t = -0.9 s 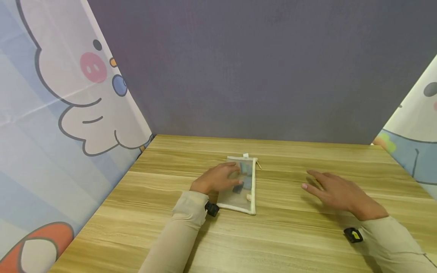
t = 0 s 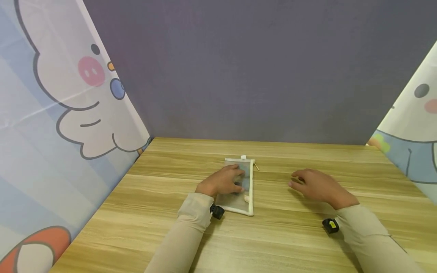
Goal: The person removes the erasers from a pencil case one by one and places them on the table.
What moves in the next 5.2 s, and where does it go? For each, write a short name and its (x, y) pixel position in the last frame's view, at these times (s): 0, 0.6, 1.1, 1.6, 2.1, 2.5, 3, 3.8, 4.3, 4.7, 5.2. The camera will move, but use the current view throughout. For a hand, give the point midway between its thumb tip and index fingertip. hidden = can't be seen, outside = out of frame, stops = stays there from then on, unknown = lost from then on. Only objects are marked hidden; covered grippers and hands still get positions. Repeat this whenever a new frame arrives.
right hand: (292, 182) (282, 175) (272, 172) (261, 169) (258, 169) (262, 168) (260, 167) (260, 168) stops

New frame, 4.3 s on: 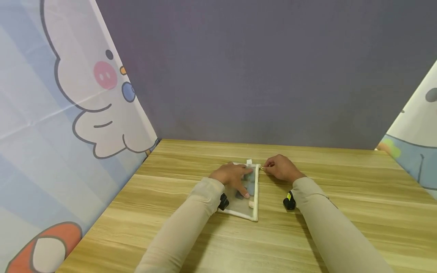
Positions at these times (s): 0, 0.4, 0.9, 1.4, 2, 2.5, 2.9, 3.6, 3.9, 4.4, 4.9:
right hand: (265, 171) (266, 171) (266, 173) (265, 177) (265, 182) (265, 185) (264, 187) (266, 193) (266, 193) (265, 195) (266, 198)

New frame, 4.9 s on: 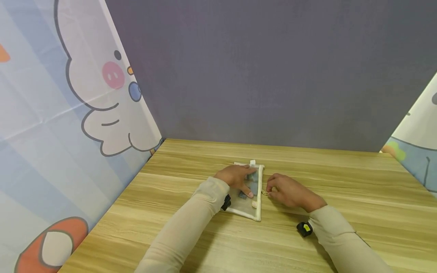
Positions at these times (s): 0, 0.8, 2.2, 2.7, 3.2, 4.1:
right hand: (270, 198) (270, 204) (272, 215) (273, 219) (273, 221) (278, 215)

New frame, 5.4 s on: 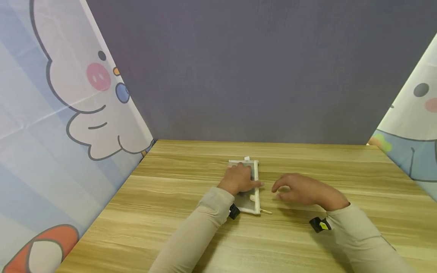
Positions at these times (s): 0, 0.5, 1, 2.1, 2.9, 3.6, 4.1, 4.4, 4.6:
left hand: (257, 179) (257, 181) (255, 184) (251, 168) (247, 168) (250, 168) (246, 172) stops
right hand: (276, 199) (277, 196) (270, 193) (264, 182) (259, 186) (257, 187) (257, 186) (259, 186) (263, 186)

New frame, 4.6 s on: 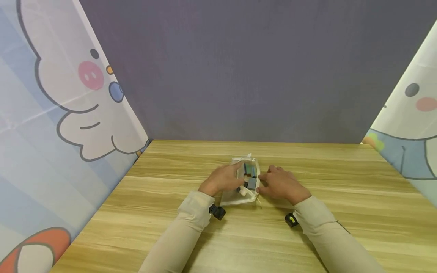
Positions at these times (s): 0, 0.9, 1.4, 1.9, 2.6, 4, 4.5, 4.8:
translucent mesh pencil case with cream zipper: (242, 183) (248, 183) (247, 184) (247, 185) (249, 186) stops
blue-gray eraser: (252, 184) (260, 183) (262, 185) stops
left hand: (244, 172) (247, 173) (250, 173) (250, 172) (249, 173) (249, 178) (251, 180) (251, 181)
right hand: (259, 187) (266, 186) (264, 186) (264, 187) (267, 188) (268, 184) (269, 186) (270, 191)

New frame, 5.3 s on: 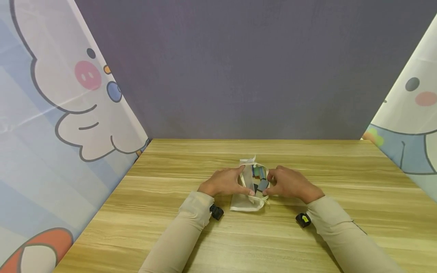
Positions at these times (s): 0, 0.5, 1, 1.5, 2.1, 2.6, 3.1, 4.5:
left hand: (251, 180) (251, 178) (250, 178) (249, 178) (250, 177) (248, 171) stops

